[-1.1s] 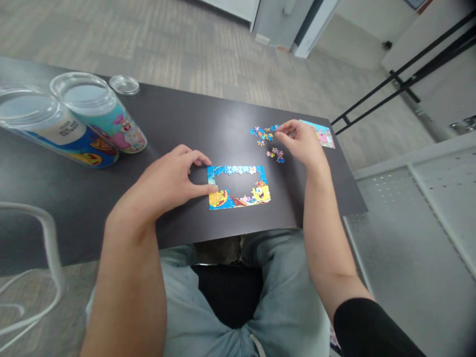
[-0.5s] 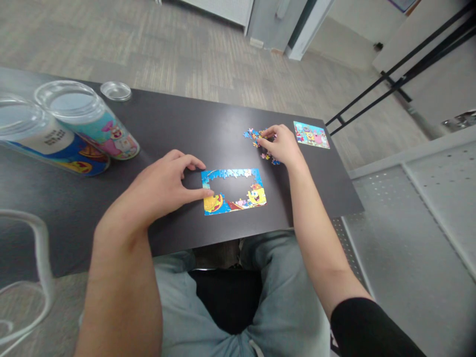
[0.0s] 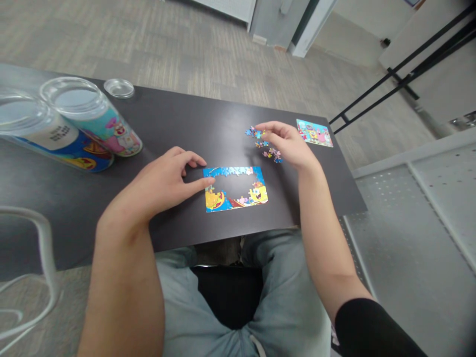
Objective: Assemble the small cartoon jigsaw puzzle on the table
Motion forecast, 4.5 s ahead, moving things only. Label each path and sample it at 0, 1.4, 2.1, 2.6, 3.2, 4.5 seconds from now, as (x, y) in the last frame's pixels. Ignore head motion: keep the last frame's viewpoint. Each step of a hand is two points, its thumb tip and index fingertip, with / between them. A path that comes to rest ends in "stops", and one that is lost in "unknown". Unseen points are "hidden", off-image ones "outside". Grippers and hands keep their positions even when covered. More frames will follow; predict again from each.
light blue puzzle piece: (257, 131) (213, 186) stops
yellow and pink puzzle piece: (268, 154) (268, 154) (268, 154) (268, 154) (266, 153) (251, 185)
right hand: (259, 137)/(255, 132) (211, 196)/(217, 189) (226, 170)/(231, 168) (286, 144)/(287, 143) (266, 158)/(267, 157) (243, 191)/(249, 182)

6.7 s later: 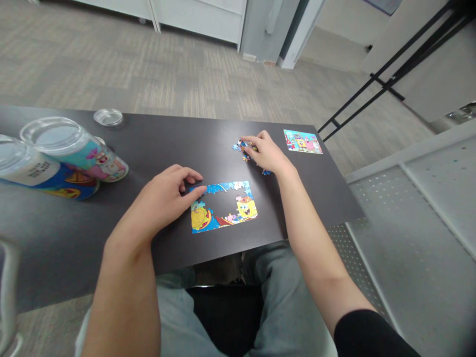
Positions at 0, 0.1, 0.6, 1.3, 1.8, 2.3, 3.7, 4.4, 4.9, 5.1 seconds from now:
blue patterned puzzle piece: hidden hidden (240, 152) (248, 147) (265, 145) hidden hidden hidden hidden hidden
pink cartoon-face puzzle piece: hidden hidden hidden hidden hidden hidden hidden (261, 155) (235, 193) (235, 193)
right hand: (245, 149)/(239, 140) (243, 151)/(238, 144) (240, 158)/(236, 154) (245, 151)/(250, 152) (264, 152)/(268, 152) (255, 154)/(256, 152) (279, 149)/(278, 145) (261, 156)/(266, 153) (232, 202)/(238, 193) (233, 199)/(238, 193)

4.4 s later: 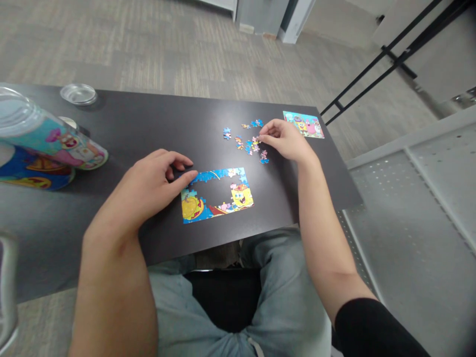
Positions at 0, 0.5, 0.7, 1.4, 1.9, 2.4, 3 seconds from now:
pink cartoon-face puzzle piece: (257, 140) (228, 180) (228, 181) (230, 180) stops
left hand: (197, 174)/(190, 170) (196, 175)/(192, 171) (196, 176)/(193, 170) (199, 176)/(193, 171) (198, 177)/(194, 173) (205, 174)/(201, 171) (216, 172)/(213, 169)
right hand: (258, 141)/(263, 137) (225, 190)/(232, 181) (226, 187)/(232, 181) (228, 181)/(236, 174) (225, 180)/(232, 173) (229, 165)/(239, 161) (270, 131)/(278, 131)

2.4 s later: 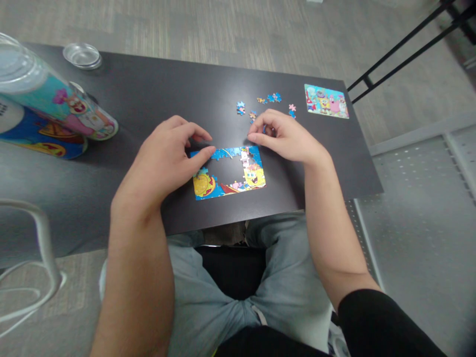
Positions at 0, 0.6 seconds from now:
left hand: (216, 150)/(211, 147) (227, 149)/(224, 147)
right hand: (241, 142)/(252, 138) (287, 106)/(296, 106)

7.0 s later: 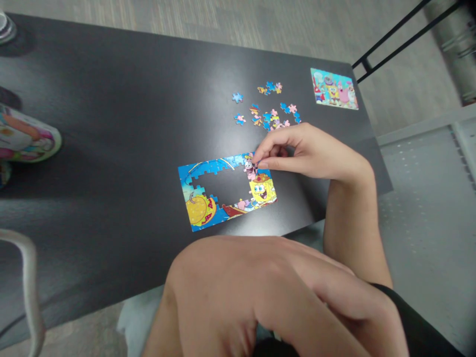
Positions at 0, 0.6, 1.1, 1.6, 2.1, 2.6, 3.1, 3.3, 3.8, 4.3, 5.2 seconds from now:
pink puzzle piece: hidden hidden (277, 126) (276, 123) (269, 126) (273, 130) (254, 181) (247, 191) (242, 199) stops
right hand: (250, 173)/(257, 168) (246, 179)/(258, 167) (282, 105)/(294, 110) (266, 135)/(280, 127) (268, 133)/(274, 128) (267, 136)/(279, 131) (253, 184)/(252, 181) (247, 196)/(246, 189) (241, 208)/(246, 194) (241, 211)/(244, 194) (288, 121)/(296, 117)

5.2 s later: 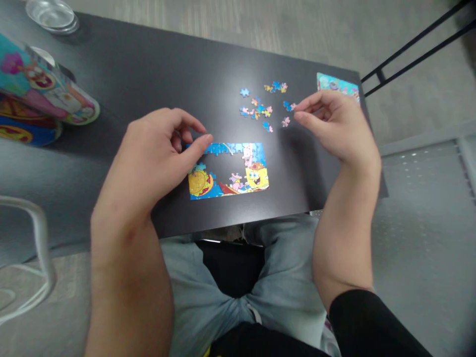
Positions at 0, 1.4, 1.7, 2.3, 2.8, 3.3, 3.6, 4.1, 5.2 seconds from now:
pink and yellow puzzle piece: (268, 111) (254, 141) (243, 175) stops
blue and orange puzzle piece: hidden hidden hidden hidden hidden hidden (252, 119) (252, 120) (238, 123)
right hand: (288, 117)/(296, 114) (251, 143)/(260, 143) (245, 181)/(247, 179) (244, 178)/(249, 174) (249, 161)/(255, 159) (263, 121)/(261, 115) (258, 123)/(252, 120) (249, 126)/(254, 121) (232, 132)/(239, 123)

